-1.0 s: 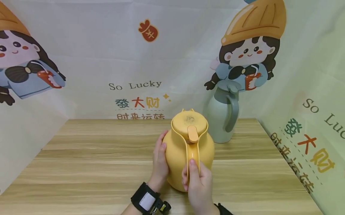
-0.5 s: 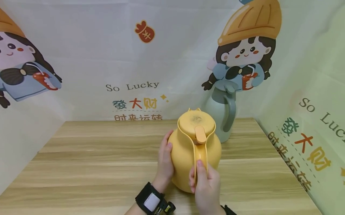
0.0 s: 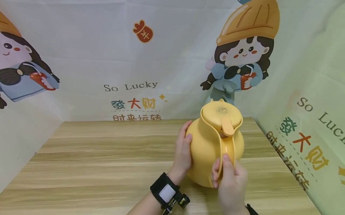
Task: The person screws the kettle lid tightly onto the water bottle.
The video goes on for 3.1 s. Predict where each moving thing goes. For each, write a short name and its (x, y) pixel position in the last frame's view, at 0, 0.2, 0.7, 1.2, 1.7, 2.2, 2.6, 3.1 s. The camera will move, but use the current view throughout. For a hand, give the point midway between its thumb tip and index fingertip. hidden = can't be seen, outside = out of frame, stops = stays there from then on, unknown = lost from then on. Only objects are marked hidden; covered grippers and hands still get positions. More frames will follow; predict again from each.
yellow thermos kettle: (216, 146) (226, 145) (240, 150) (243, 152) stops
left hand: (186, 126) (195, 125) (209, 129) (213, 132) stops
right hand: (213, 159) (226, 156) (243, 158) (248, 160) (250, 160) (250, 158) (251, 158) (261, 153)

